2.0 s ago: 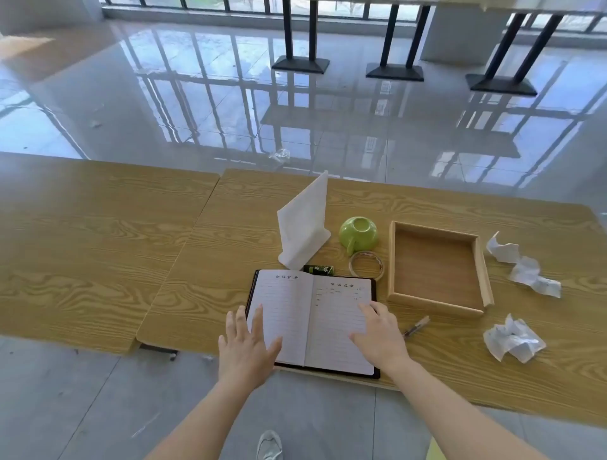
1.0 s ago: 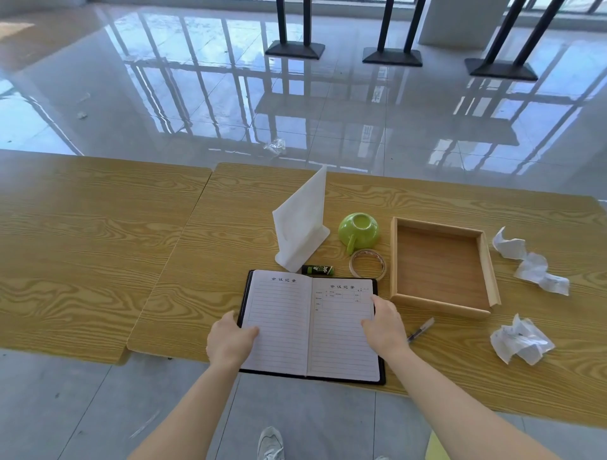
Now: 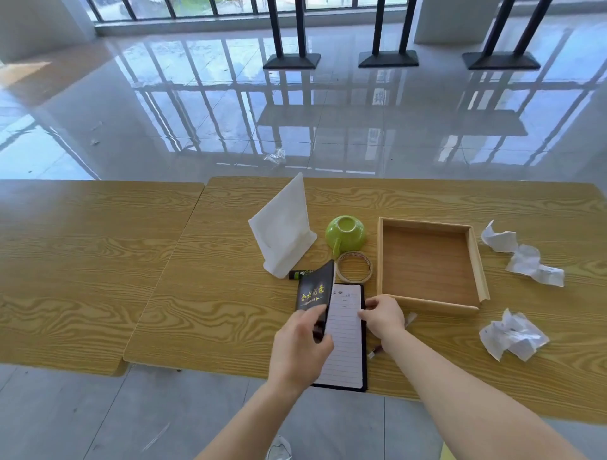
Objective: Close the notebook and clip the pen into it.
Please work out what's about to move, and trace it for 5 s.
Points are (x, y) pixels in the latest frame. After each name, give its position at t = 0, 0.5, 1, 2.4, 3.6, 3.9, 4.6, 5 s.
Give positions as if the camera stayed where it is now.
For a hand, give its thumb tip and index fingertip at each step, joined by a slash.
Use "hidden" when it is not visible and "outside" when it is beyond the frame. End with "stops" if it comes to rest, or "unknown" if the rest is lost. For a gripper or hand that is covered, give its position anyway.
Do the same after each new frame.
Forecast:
black notebook: (327, 330) (329, 332) (328, 333) (329, 330) (323, 331) (311, 332) (308, 331) (328, 329)
pen: (391, 336) (391, 336) (391, 336) (414, 346) (383, 337) (333, 329) (297, 328) hidden
left hand: (331, 331)/(328, 302) (359, 340)/(355, 326) (372, 348)/(357, 328) (371, 350)/(336, 314) (296, 328)/(309, 313) (264, 328)/(273, 298) (271, 330)/(280, 294) (322, 334)/(319, 297)
right hand: (358, 310)/(365, 303) (360, 314)/(361, 308) (360, 301)/(362, 303) (406, 333)/(407, 342) (379, 320)/(378, 324) (336, 316)/(333, 318) (329, 324)/(321, 316) (375, 323)/(371, 318)

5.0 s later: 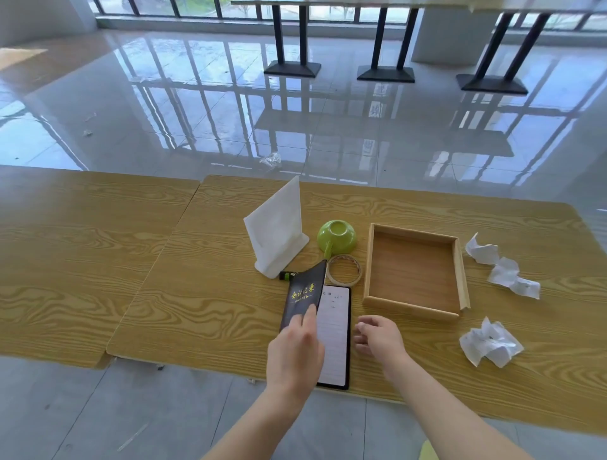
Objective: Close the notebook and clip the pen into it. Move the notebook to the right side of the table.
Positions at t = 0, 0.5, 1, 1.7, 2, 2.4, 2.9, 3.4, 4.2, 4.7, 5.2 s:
black notebook: (316, 328) (315, 329) (318, 333) (316, 335) (321, 330) (359, 322) (418, 305) (451, 282) (559, 277) (590, 293) (574, 296)
left hand: (309, 332)/(309, 297) (349, 363)/(340, 338) (309, 353)/(305, 328) (310, 356)/(301, 322) (315, 354)/(306, 318) (355, 347)/(347, 307) (424, 329)/(416, 287) (446, 292)/(448, 256) (574, 281)/(566, 249) outside/(598, 272) outside
right hand: (361, 326)/(358, 320) (354, 318)/(348, 325) (342, 331)/(351, 320) (337, 327)/(349, 325) (345, 325)/(355, 321) (385, 320)/(397, 315) (456, 307)/(468, 302) (485, 283)/(494, 285) outside outside outside

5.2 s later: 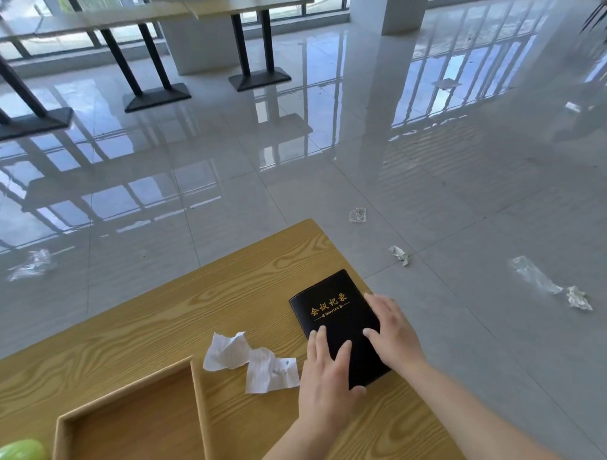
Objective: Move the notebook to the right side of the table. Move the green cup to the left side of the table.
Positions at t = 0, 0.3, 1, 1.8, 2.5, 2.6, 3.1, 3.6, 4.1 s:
black notebook: (342, 329) (342, 332) (336, 311) (334, 306) (347, 288) stops
green cup: (23, 451) (23, 451) (23, 451) (23, 451) (23, 451) (23, 451) (23, 451) (23, 451) outside
left hand: (364, 382)/(347, 335) (357, 385)/(351, 339) (353, 360)/(345, 317) (339, 341)/(326, 303) (199, 410)/(187, 360) (163, 438)/(144, 388) outside outside outside
right hand: (366, 330)/(366, 295) (379, 354)/(366, 331) (373, 327)/(355, 307) (368, 317)/(354, 300) (250, 354)/(232, 329) (220, 372)/(200, 349) outside outside outside

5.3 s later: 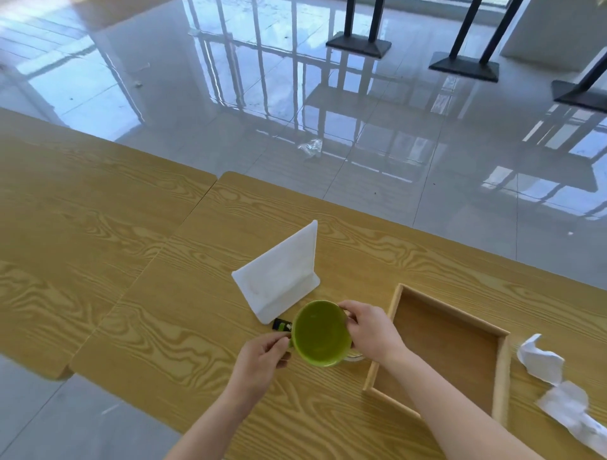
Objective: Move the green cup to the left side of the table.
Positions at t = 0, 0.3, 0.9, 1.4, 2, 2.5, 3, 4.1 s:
green cup: (322, 333) (296, 362) (291, 359) (279, 358) (201, 333) (161, 304) (157, 298) (134, 294)
left hand: (283, 340)/(297, 338) (257, 373)/(274, 368) (252, 378)/(252, 354) (242, 383)/(249, 366) (162, 368)/(165, 358) (118, 334)/(121, 321) (111, 327)/(112, 313) (128, 305)/(127, 282)
right hand: (350, 317)/(334, 304) (323, 346)/(311, 331) (311, 353)/(312, 341) (303, 355)/(298, 345) (216, 329)/(206, 319) (164, 291)/(166, 280) (154, 284)/(159, 275) (169, 286)/(177, 276)

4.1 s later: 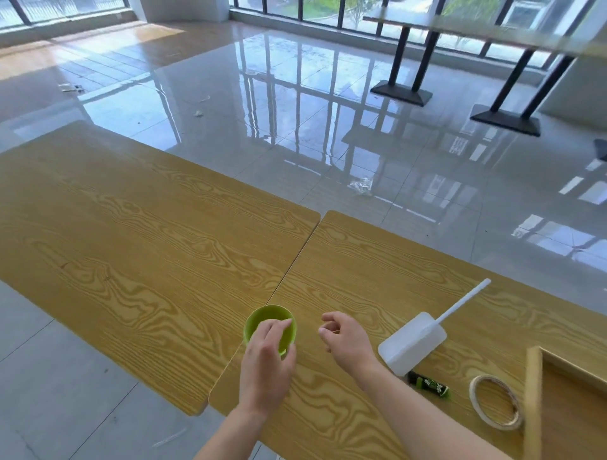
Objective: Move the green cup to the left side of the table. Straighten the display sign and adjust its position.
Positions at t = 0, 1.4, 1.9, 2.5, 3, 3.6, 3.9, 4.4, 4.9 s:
white display sign: (427, 330) (436, 328) (413, 353) (422, 340) (394, 312) (376, 269) (370, 256) (368, 246) (373, 244)
black and green battery: (428, 383) (428, 383) (428, 383) (440, 400) (406, 377) (377, 354) stops
roll of tape: (496, 402) (496, 402) (496, 402) (447, 367) (418, 334) (399, 290) (392, 279) (388, 270) (388, 270)
shallow wooden box: (572, 410) (572, 410) (584, 449) (532, 430) (496, 398) (465, 346) (453, 331) (447, 316) (433, 319)
left hand: (293, 346)/(292, 322) (438, 339)/(449, 328) (426, 382)/(429, 355) (440, 369)/(442, 334) (405, 332)/(407, 302) (384, 277)/(387, 253) (375, 262)/(378, 238) (378, 247)/(370, 226) (374, 238)/(370, 227)
right hand: (321, 328)/(321, 317) (528, 379)/(526, 368) (529, 452)/(530, 449) (469, 430)/(473, 429) (425, 382)/(433, 382) (398, 327)/(405, 328) (389, 310)/(398, 311) (388, 298)/(399, 299) (389, 198)/(394, 199)

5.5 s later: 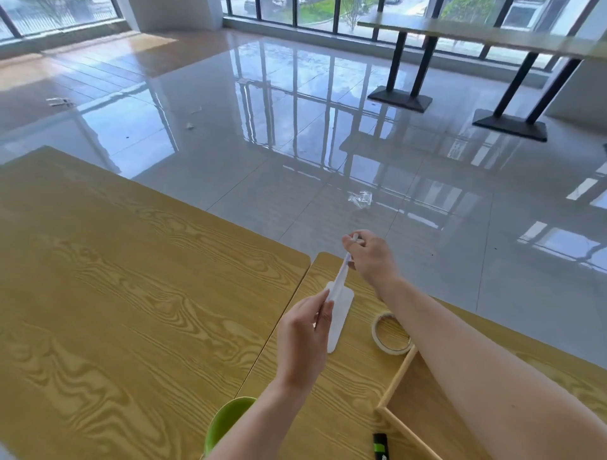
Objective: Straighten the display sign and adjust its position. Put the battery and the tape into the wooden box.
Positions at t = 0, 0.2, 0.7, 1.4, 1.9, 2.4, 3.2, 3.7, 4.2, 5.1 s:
white display sign: (339, 294) (325, 285) (320, 278) stops
black and green battery: (380, 447) (380, 447) (380, 447) (380, 447) (380, 447) (357, 420) (345, 371) (367, 354) (442, 355) (433, 345)
roll of tape: (391, 333) (391, 333) (391, 333) (391, 333) (391, 333) (391, 333) (390, 327) (406, 326) (473, 386) (453, 364)
left hand: (328, 300)/(329, 286) (308, 288)/(310, 276) (304, 279)/(304, 266) (300, 299)/(292, 279) outside/(364, 433) (362, 441)/(356, 424) (351, 382)/(343, 373) (375, 368)/(365, 352) (437, 364)/(434, 365) (426, 358)/(415, 333)
right hand: (344, 236)/(345, 246) (329, 226)/(330, 237) (324, 220)/(325, 229) (369, 274)/(373, 270) (408, 400)/(406, 392) (405, 428)/(403, 416) (391, 344)/(379, 340) (408, 347)/(403, 345) (480, 406)/(464, 400) (465, 391)/(452, 390)

